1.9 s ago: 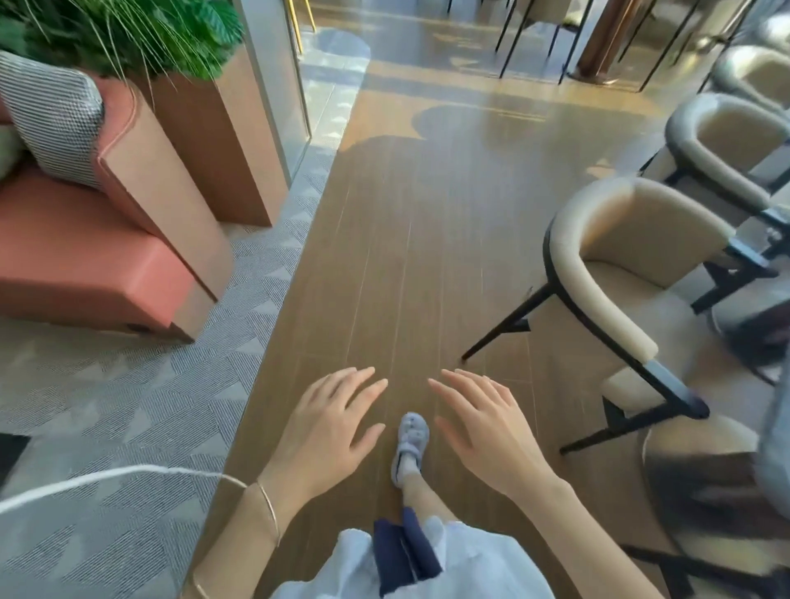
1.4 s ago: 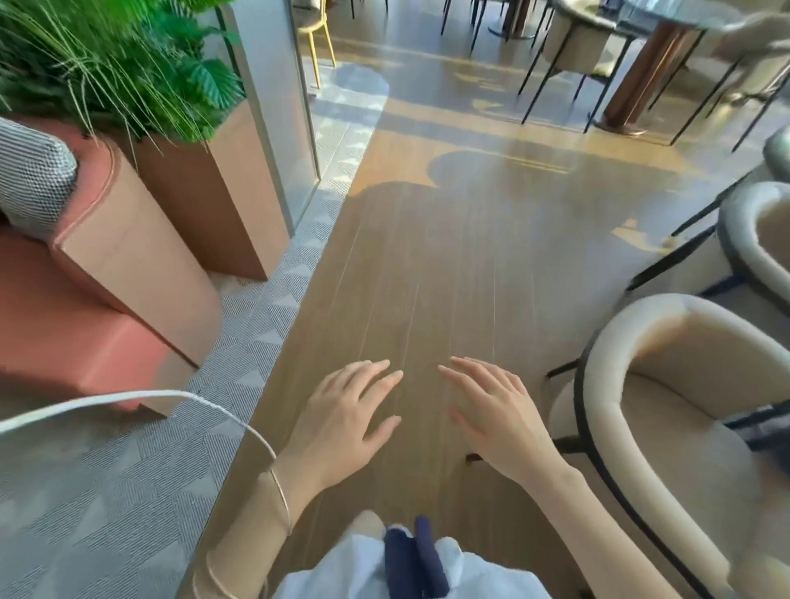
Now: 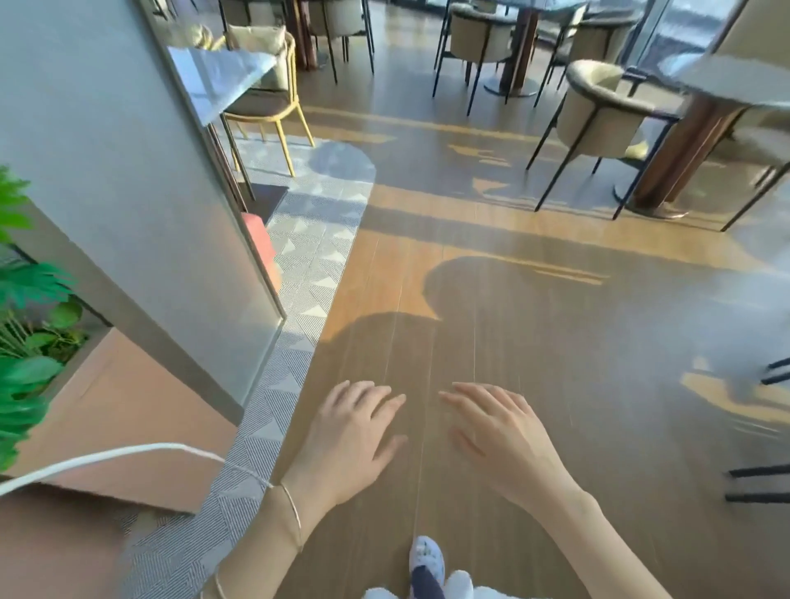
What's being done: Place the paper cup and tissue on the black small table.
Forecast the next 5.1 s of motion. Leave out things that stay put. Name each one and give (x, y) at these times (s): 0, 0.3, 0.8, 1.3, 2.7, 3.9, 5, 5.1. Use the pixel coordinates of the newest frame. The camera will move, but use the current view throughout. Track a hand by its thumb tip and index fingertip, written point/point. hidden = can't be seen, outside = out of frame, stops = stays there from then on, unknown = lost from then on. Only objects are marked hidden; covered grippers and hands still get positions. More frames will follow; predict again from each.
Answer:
left hand: (401, 442)/(399, 403) (399, 338)/(395, 311) (373, 177)/(371, 163) (375, 126)/(373, 117) (361, 46)/(359, 42) outside outside outside
right hand: (458, 436)/(448, 401) (449, 323)/(440, 299) (406, 179)/(402, 163) (401, 130)/(398, 123) (378, 47)/(375, 42) outside outside outside

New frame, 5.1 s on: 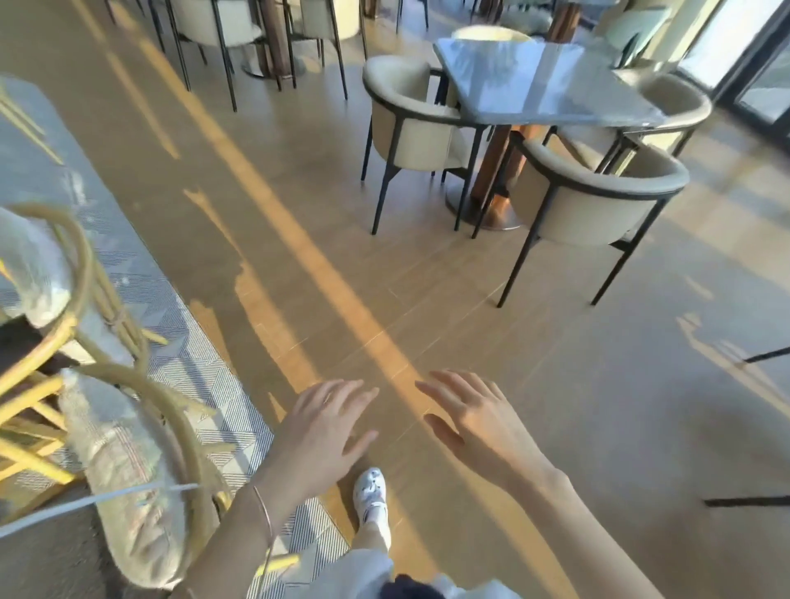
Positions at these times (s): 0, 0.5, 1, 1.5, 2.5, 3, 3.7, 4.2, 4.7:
left hand: (376, 427)/(376, 382) (328, 243)/(326, 227) (294, 125)/(287, 112) (239, 106)/(233, 99) (109, 15)/(102, 17) outside/(56, 8) outside outside outside
right hand: (430, 419)/(423, 387) (373, 244)/(363, 223) (324, 117)/(314, 103) (269, 101)/(258, 90) (139, 19)/(128, 11) (88, 1)/outside outside outside outside

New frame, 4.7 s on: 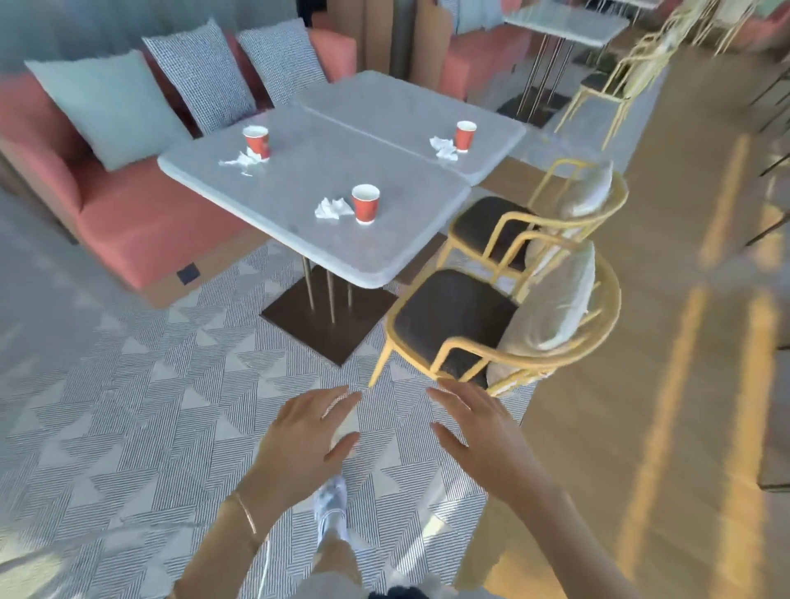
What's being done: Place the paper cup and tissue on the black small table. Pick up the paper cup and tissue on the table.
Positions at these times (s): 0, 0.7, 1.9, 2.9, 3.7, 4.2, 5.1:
red paper cup: (365, 204) (365, 204) (360, 198) (301, 184) (269, 127) (252, 106) (236, 97)
crumpled white tissue: (332, 209) (332, 209) (343, 208) (255, 174) (252, 162) (247, 152) (225, 152)
left hand: (358, 433)/(353, 409) (301, 264)/(305, 244) (314, 225)/(341, 212) (235, 177)/(253, 177) (246, 177)/(251, 167) (233, 153)/(243, 159) (214, 161)/(223, 153)
right hand: (432, 424)/(429, 388) (347, 246)/(347, 228) (352, 196)/(358, 180) (290, 188)/(304, 172) (264, 135)/(273, 119) (250, 117)/(260, 103) (236, 114)/(249, 100)

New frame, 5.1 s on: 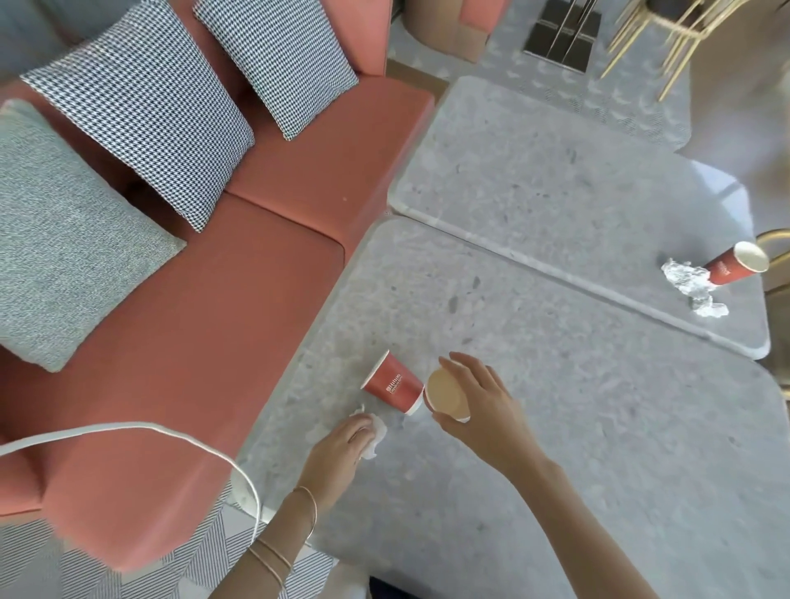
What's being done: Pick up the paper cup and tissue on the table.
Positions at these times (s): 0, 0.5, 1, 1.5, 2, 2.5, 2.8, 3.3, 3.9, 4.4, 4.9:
red paper cup: (446, 394) (448, 420) (454, 425) (454, 425) (454, 425) (496, 467) (574, 557) outside outside hidden outside
red paper cup: (394, 382) (394, 382) (366, 389) (465, 398) (460, 425) (487, 462) (552, 538) outside outside outside outside
crumpled white tissue: (373, 432) (375, 442) (363, 447) (384, 432) (402, 431) (423, 446) (488, 506) outside outside outside outside
left hand: (358, 461)/(375, 443) (360, 465)/(373, 443) (353, 476)/(366, 461) (364, 462)/(388, 441) (385, 455)/(402, 431) (385, 458)/(420, 452) (449, 518)/(482, 517) outside outside outside outside
right hand: (432, 413)/(443, 357) (437, 442)/(443, 381) (352, 410)/(352, 373) (440, 424)/(480, 356) (443, 447)/(472, 383) (479, 485)/(490, 432) (551, 564)/(568, 510) outside outside outside outside

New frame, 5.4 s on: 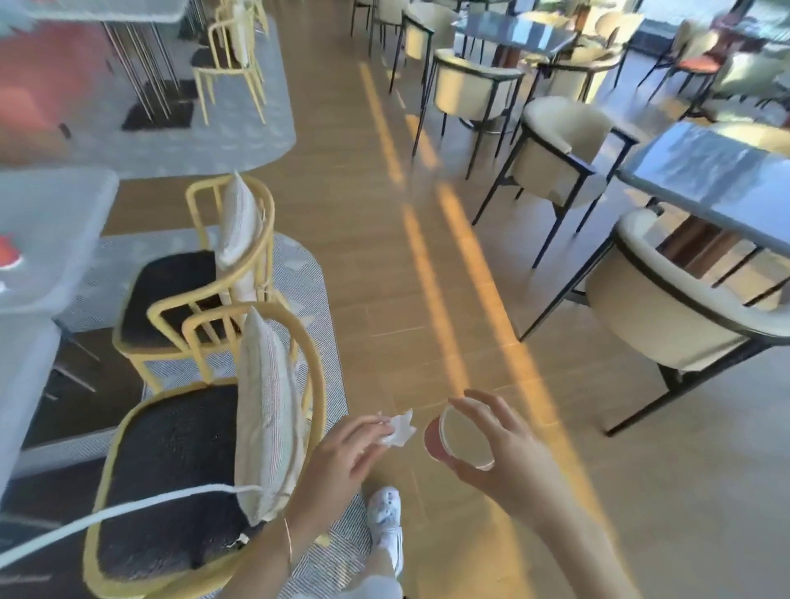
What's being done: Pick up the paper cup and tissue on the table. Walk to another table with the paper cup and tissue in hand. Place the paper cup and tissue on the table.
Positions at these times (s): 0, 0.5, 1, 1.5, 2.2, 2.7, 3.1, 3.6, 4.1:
red paper cup: (438, 440) (396, 255) (337, 191) (291, 153) (131, 158) (47, 162) outside hidden hidden
red paper cup: (463, 435) (412, 250) (347, 185) (294, 147) (129, 149) (40, 153) outside outside outside
red paper cup: (7, 253) (7, 253) (7, 253) (7, 253) (7, 253) (7, 253) (7, 253) (7, 253) outside
crumpled white tissue: (399, 429) (365, 272) (307, 220) (271, 188) (131, 197) (58, 197) outside outside hidden
left hand: (386, 444)/(393, 428) (357, 286)/(361, 271) (307, 229)/(304, 219) (274, 197)/(266, 188) (140, 206)/(128, 197) (67, 200)/(55, 196) outside outside outside
right hand: (444, 460)/(446, 398) (404, 267)/(397, 231) (346, 198)/(328, 175) (301, 158)/(273, 139) (142, 159)/(96, 140) (58, 161)/(3, 146) outside outside outside

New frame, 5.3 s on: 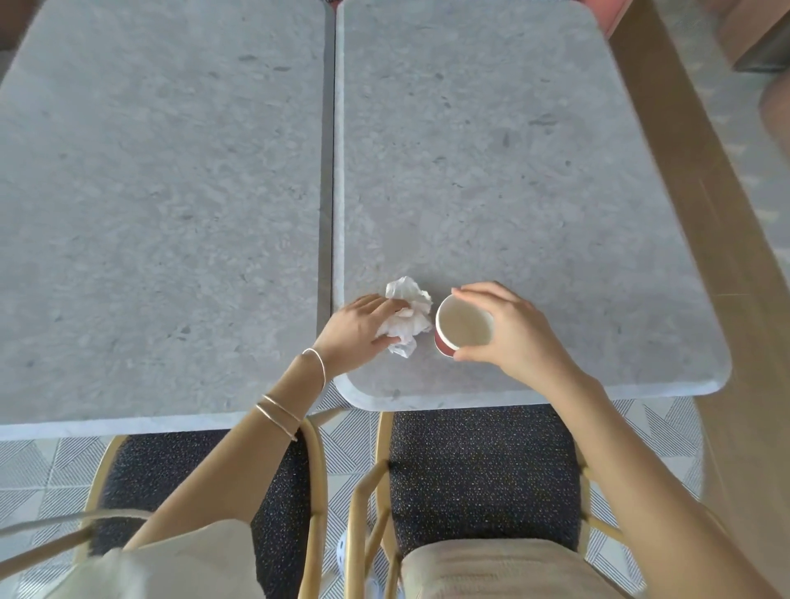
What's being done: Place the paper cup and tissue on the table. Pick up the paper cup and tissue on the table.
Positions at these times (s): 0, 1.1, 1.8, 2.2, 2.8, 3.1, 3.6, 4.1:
red paper cup: (463, 324) (423, 426) outside hidden hidden hidden hidden hidden
red paper cup: (444, 343) (396, 455) outside hidden hidden hidden hidden hidden
crumpled white tissue: (405, 315) (353, 394) outside hidden hidden hidden hidden hidden
left hand: (393, 339)/(401, 307) (326, 429)/(344, 389) outside unknown
right hand: (452, 357)/(451, 291) (406, 471)/(412, 379) outside unknown

